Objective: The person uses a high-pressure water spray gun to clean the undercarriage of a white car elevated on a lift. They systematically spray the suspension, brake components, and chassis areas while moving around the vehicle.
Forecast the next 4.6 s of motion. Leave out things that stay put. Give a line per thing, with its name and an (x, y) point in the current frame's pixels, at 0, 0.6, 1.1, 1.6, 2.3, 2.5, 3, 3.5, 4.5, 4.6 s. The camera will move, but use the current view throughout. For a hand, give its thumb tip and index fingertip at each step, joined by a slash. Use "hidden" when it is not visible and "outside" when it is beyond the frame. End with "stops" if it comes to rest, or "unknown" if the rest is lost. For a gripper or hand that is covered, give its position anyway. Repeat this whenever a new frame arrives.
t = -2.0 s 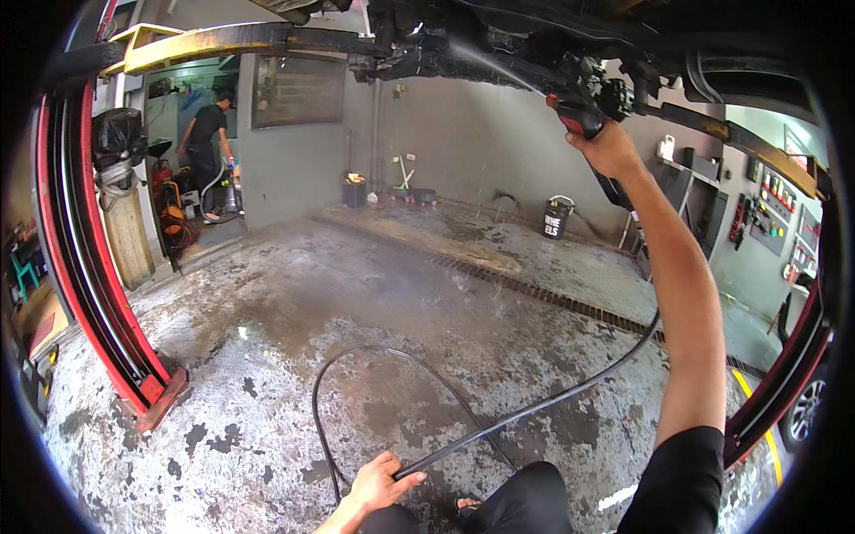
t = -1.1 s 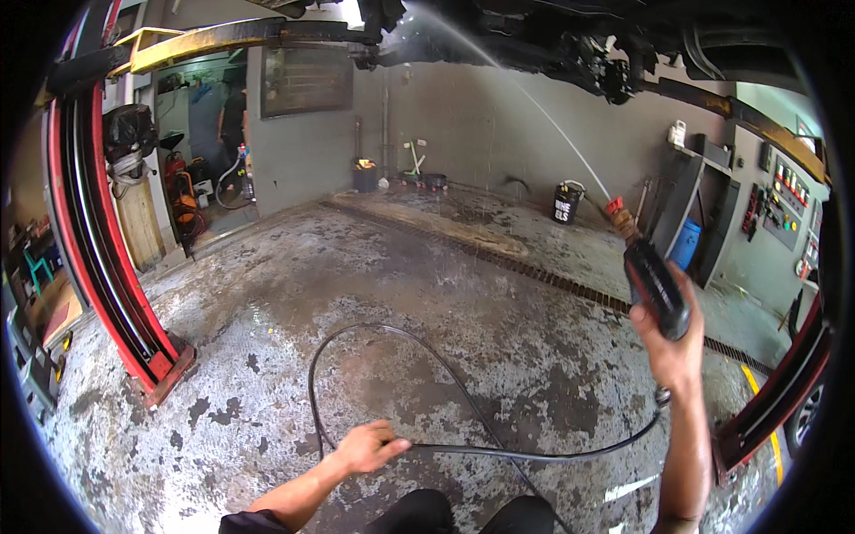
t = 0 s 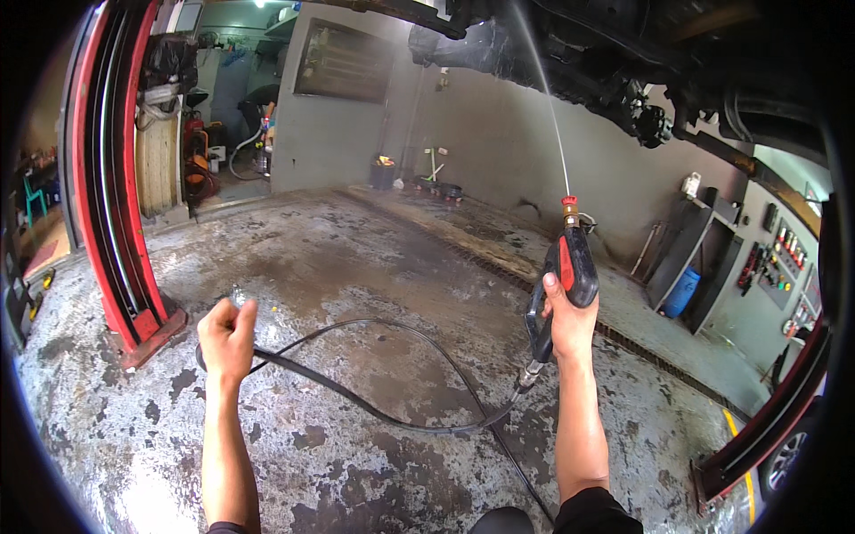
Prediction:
black and red spray gun: (570, 274) (563, 321) outside outside outside outside outside outside outside outside
black pressure hose: (327, 383) (265, 416) (224, 443) (316, 471) (402, 475) (400, 480) (402, 489) (404, 469) (420, 477) (421, 476)
left hand: (247, 302)/(231, 329) (237, 326)/(216, 344) (219, 423)/(189, 372) (288, 462)/(281, 443) outside outside outside (391, 515)/(383, 517) outside outside
right hand: (545, 275)/(569, 255) (516, 323)/(569, 282) outside outside outside outside outside outside outside outside

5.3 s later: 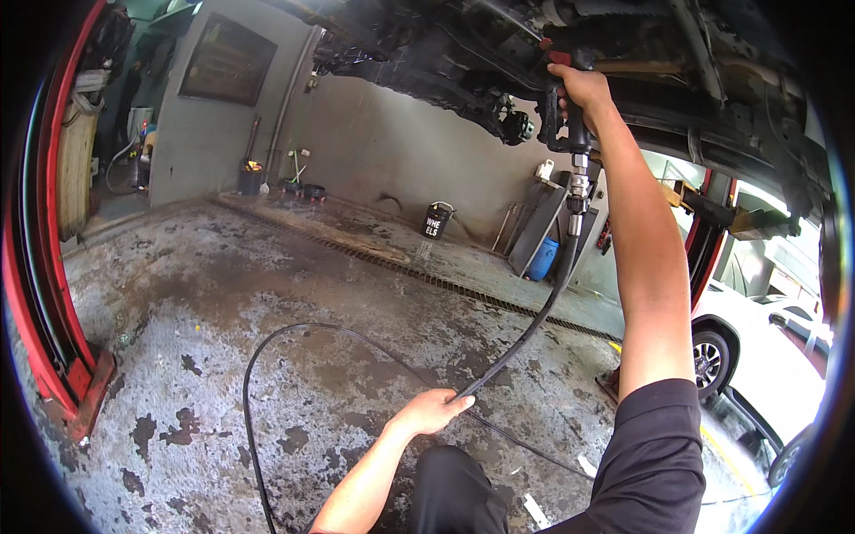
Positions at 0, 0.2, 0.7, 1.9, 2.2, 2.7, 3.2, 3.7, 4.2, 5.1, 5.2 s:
black and red spray gun: (574, 73) (580, 73) (576, 95) (583, 102) (579, 98) (582, 98) (621, 161) (642, 251) (643, 281) (646, 304) (644, 305)
black pressure hose: (478, 383) (475, 381) (486, 392) (473, 384) (473, 384) (478, 385) (481, 403) (496, 432) (498, 440) (496, 445) (495, 447)
left hand: (474, 396)/(451, 414) (474, 393)/(447, 410) (482, 402)/(451, 420) (468, 393)/(432, 413) (469, 393)/(432, 411) (473, 395)/(434, 409) (477, 412)/(442, 418) (493, 441)/(462, 441) (490, 448)/(461, 446) stops
right hand: (548, 67)/(558, 85) (556, 67)/(566, 85) (551, 93)/(562, 111) (559, 100)/(569, 109) (553, 98)/(565, 107) (558, 100)/(570, 112) (601, 168)/(608, 177) (623, 261)/(631, 255) (624, 294)/(634, 283) (627, 314)/(638, 300) (625, 315)/(636, 300)

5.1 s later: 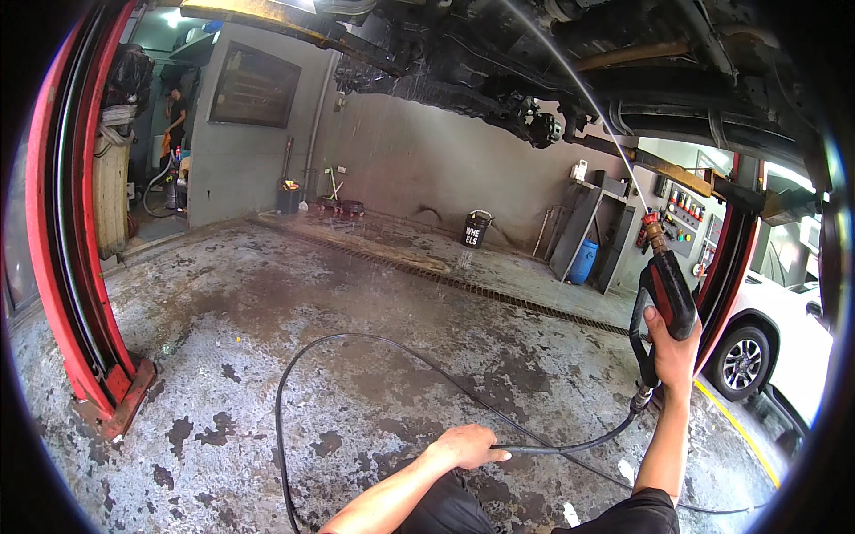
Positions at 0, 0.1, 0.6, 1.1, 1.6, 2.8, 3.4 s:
black and red spray gun: (667, 299) (665, 300) (658, 307) (651, 303) (664, 311) (653, 341) (613, 348)
black pressure hose: (518, 450) (518, 451) (516, 455) (513, 447) (509, 446) (503, 456) (486, 456)
left hand: (510, 457)/(483, 452) (510, 458)/(483, 454) (509, 463)/(483, 457) (503, 456)/(480, 448) (499, 455)/(475, 446) (491, 461)/(470, 451) (473, 459)/(455, 450)
right hand: (646, 311)/(659, 296) (644, 312)/(657, 296) (634, 322)/(650, 303) (627, 320)/(651, 287) (639, 325)/(667, 291) (630, 353)/(661, 320) (591, 364)/(621, 329)

